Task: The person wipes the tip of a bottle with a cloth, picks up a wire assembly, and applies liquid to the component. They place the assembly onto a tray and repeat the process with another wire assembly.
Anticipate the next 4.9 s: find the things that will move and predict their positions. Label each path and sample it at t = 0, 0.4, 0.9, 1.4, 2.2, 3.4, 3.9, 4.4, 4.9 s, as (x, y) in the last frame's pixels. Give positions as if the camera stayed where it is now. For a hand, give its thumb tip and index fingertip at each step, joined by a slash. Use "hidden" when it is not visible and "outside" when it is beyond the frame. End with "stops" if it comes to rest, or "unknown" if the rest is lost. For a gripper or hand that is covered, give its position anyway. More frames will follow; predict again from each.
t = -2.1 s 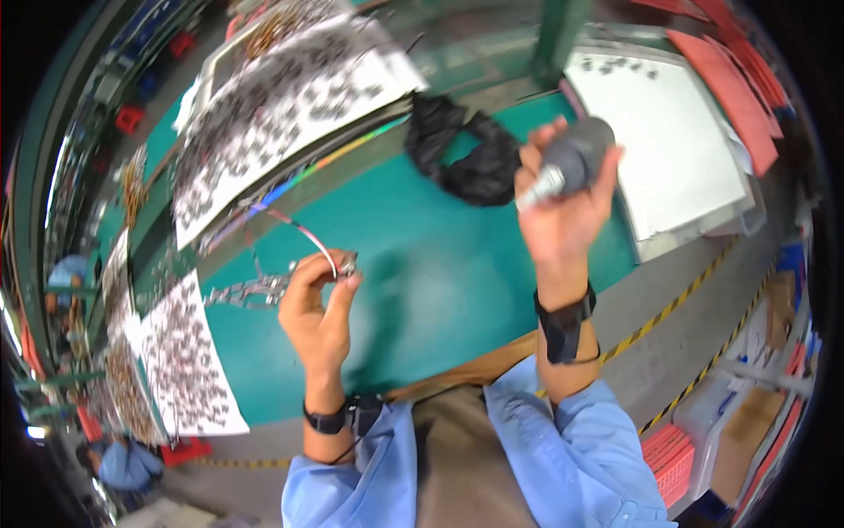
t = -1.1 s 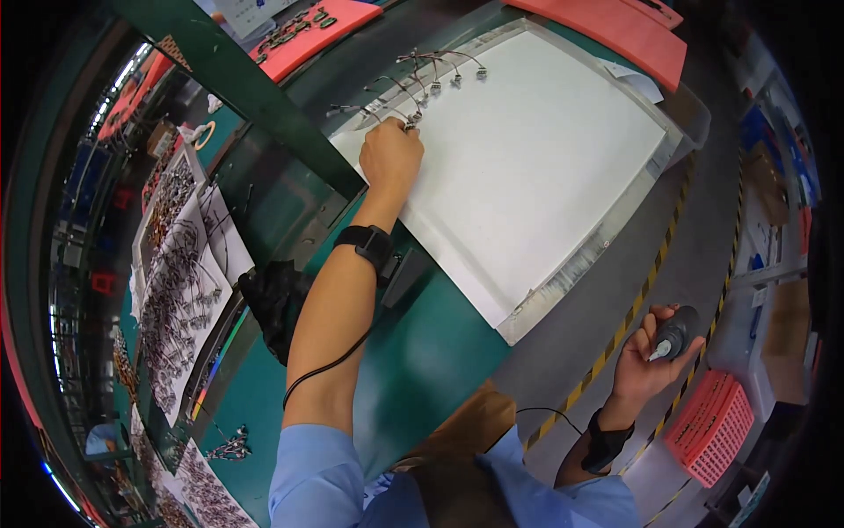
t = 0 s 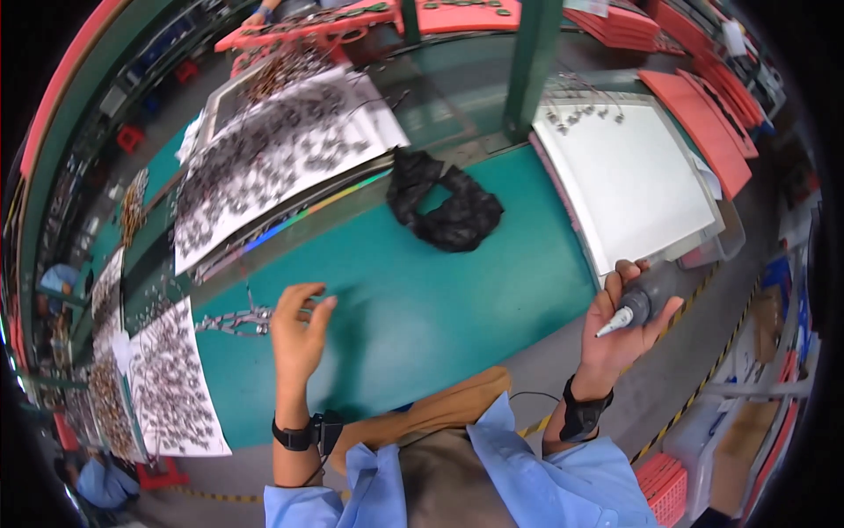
dark glue bottle with white nozzle: (641, 302) (474, 244) (358, 218) (360, 225) (365, 230) (528, 325) (498, 289) (354, 205) (354, 228)
red-black wire assembly with metal head: hidden hidden hidden hidden (206, 301) (220, 293) (220, 293) (235, 275) (239, 268)
left hand: (330, 304)/(322, 293) (245, 359)/(250, 356) (301, 290)/(288, 289) (276, 297)/(271, 298) (248, 303)/(246, 293) (280, 410)/(273, 403) (263, 321)/(249, 313) (286, 281)/(275, 286) (278, 285)/(268, 285)
right hand: (679, 302)/(646, 262) (507, 215)/(451, 208) (374, 191)/(352, 205) (380, 198)/(355, 215) (380, 203)/(361, 220) (561, 308)/(521, 285) (535, 268)/(482, 248) (376, 178)/(346, 186) (372, 200)/(347, 213)

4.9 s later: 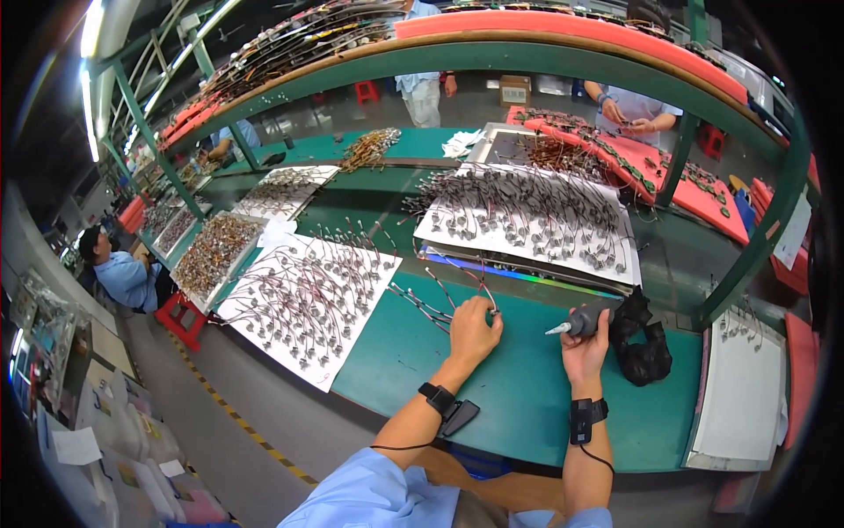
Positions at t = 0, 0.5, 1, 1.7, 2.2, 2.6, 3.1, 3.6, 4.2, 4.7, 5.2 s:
dark glue bottle with white nozzle: (584, 321) (585, 321) (588, 337) (581, 376) (581, 385) (587, 394) (586, 399) (625, 374) (629, 326) (586, 316) (586, 317)
left hand: (497, 316)/(491, 311) (506, 331)/(500, 326) (499, 327)/(494, 317) (274, 186)/(268, 177) (257, 70)/(257, 60) (258, 59)/(259, 51) (269, 50)/(273, 37) (247, 77)/(247, 63) (439, 368)/(439, 351) (468, 365)/(465, 350) (505, 331)/(489, 324)
right hand: (609, 312)/(587, 308) (608, 311)/(587, 308) (611, 329)/(587, 326) (608, 363)/(582, 369) (607, 371)/(578, 379) (615, 381)/(585, 388) (615, 388)/(588, 393) (651, 368)/(626, 367) (655, 314)/(628, 308) (609, 308)/(584, 308) (612, 307)/(588, 307)

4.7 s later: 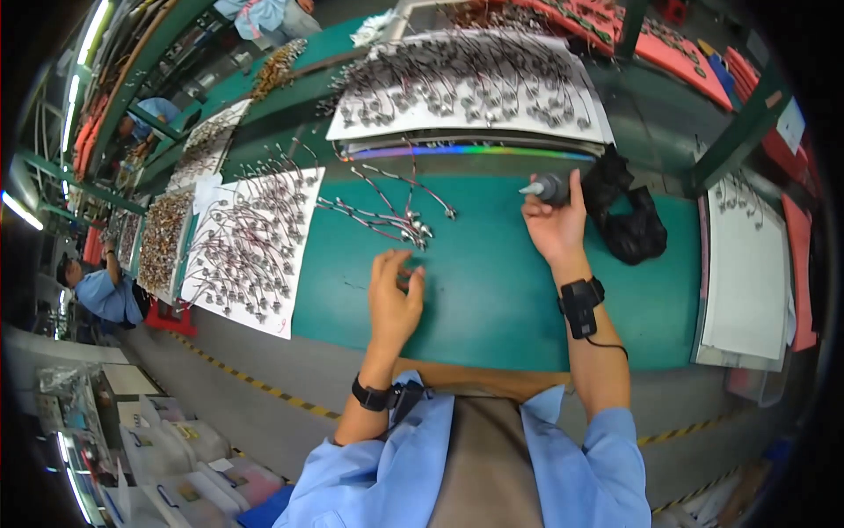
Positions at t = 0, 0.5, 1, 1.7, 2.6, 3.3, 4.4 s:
red-black wire assembly with metal head: (413, 182) (414, 189) (390, 175) (399, 175) (414, 183) (422, 174) (421, 178)
left hand: (419, 273)/(412, 256) (457, 221)/(437, 218) (414, 199)/(405, 195) (436, 191)/(428, 185) (465, 207)/(458, 200) (467, 206)/(456, 191) (466, 204)/(431, 178)

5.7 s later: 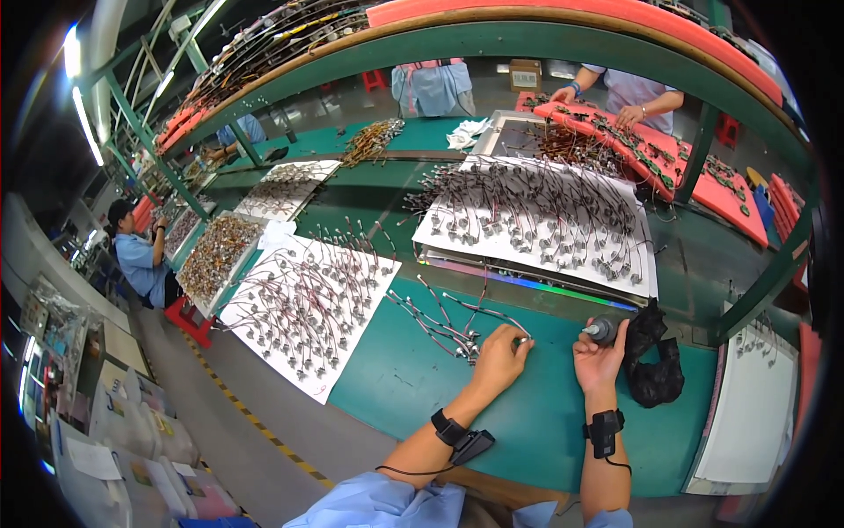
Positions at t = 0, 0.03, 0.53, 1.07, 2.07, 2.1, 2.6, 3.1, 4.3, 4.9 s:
dark glue bottle with white nozzle: (601, 331) (602, 331) (601, 334) (620, 333) (603, 332) (605, 333) (617, 330) (613, 335) (614, 338) (607, 337)
red-black wire assembly with metal head: (491, 312) (491, 312) (492, 302) (501, 301) (505, 305) (509, 304) (502, 307) (502, 307) (502, 307) (496, 301)
left hand: (527, 343)/(522, 338) (529, 342)/(524, 337) (526, 331)/(523, 324) (521, 334)/(519, 324) (519, 333)/(517, 317) (522, 335)/(521, 318) (459, 325)/(442, 309) (212, 283)/(204, 264) (525, 362)/(522, 336) (545, 347)/(540, 333)
right hand: (628, 321)/(601, 321) (628, 321)/(601, 320) (628, 322)/(599, 322) (650, 325)/(623, 318) (631, 323)/(608, 322) (633, 324)/(611, 323) (638, 321)/(614, 321) (637, 327)/(610, 322) (640, 329)/(609, 327) (636, 331)/(596, 331)

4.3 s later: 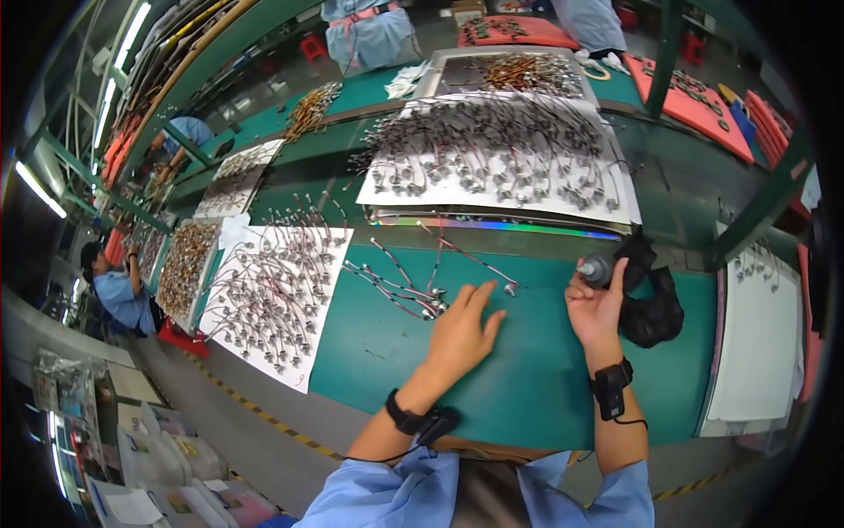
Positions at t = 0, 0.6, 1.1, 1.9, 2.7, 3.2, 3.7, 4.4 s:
dark glue bottle with white nozzle: (597, 272) (589, 272) (595, 283) (595, 284) (580, 311) (579, 316) stops
left hand: (498, 313)/(490, 285) (522, 291)/(513, 277) (521, 298)/(516, 284) (460, 272)/(446, 252) outside (208, 11)/(202, 9) (199, 3)/(198, 3) outside
right hand: (626, 260)/(590, 260) (622, 262)/(576, 266) (622, 267)/(568, 280) (611, 273)/(564, 291) (597, 298)/(564, 313) (595, 301)/(564, 319) stops

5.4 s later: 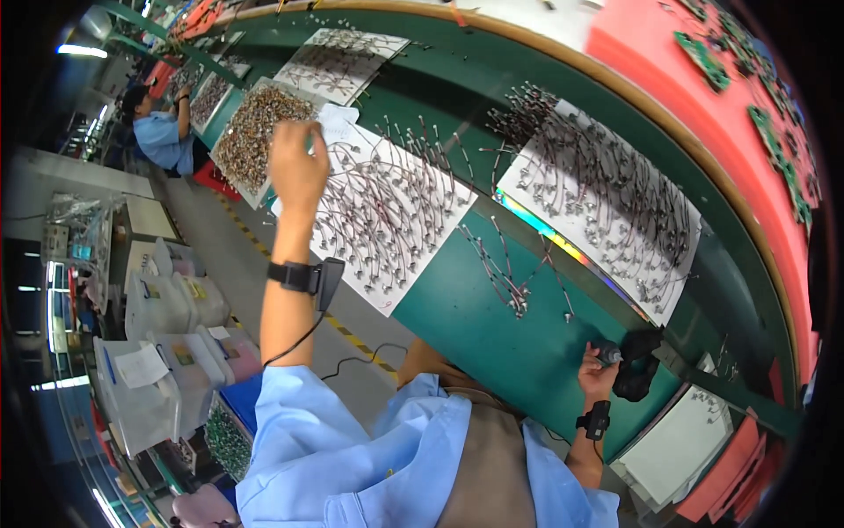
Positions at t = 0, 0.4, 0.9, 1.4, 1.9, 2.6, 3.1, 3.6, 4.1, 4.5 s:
dark glue bottle with white nozzle: (608, 354) (610, 365) (602, 364) (597, 353) (595, 355) (595, 356) (594, 356) (601, 362) (615, 431) (619, 400)
wire assembly with yellow sleeve: hidden (367, 143) (343, 134) (178, 33) hidden outside outside hidden hidden hidden
left hand: (319, 132)/(318, 126) (384, 166)/(388, 160) (347, 149)/(347, 146) (151, 17)/(153, 16) unknown
right hand: (618, 349)/(592, 343) (619, 364)/(595, 350) (614, 363)/(590, 350) (613, 352)/(587, 345) (610, 354)/(583, 347) (610, 354)/(584, 348) (610, 353)/(584, 348) (615, 361)/(591, 353) (624, 434)/(612, 423) (632, 402)/(614, 383)

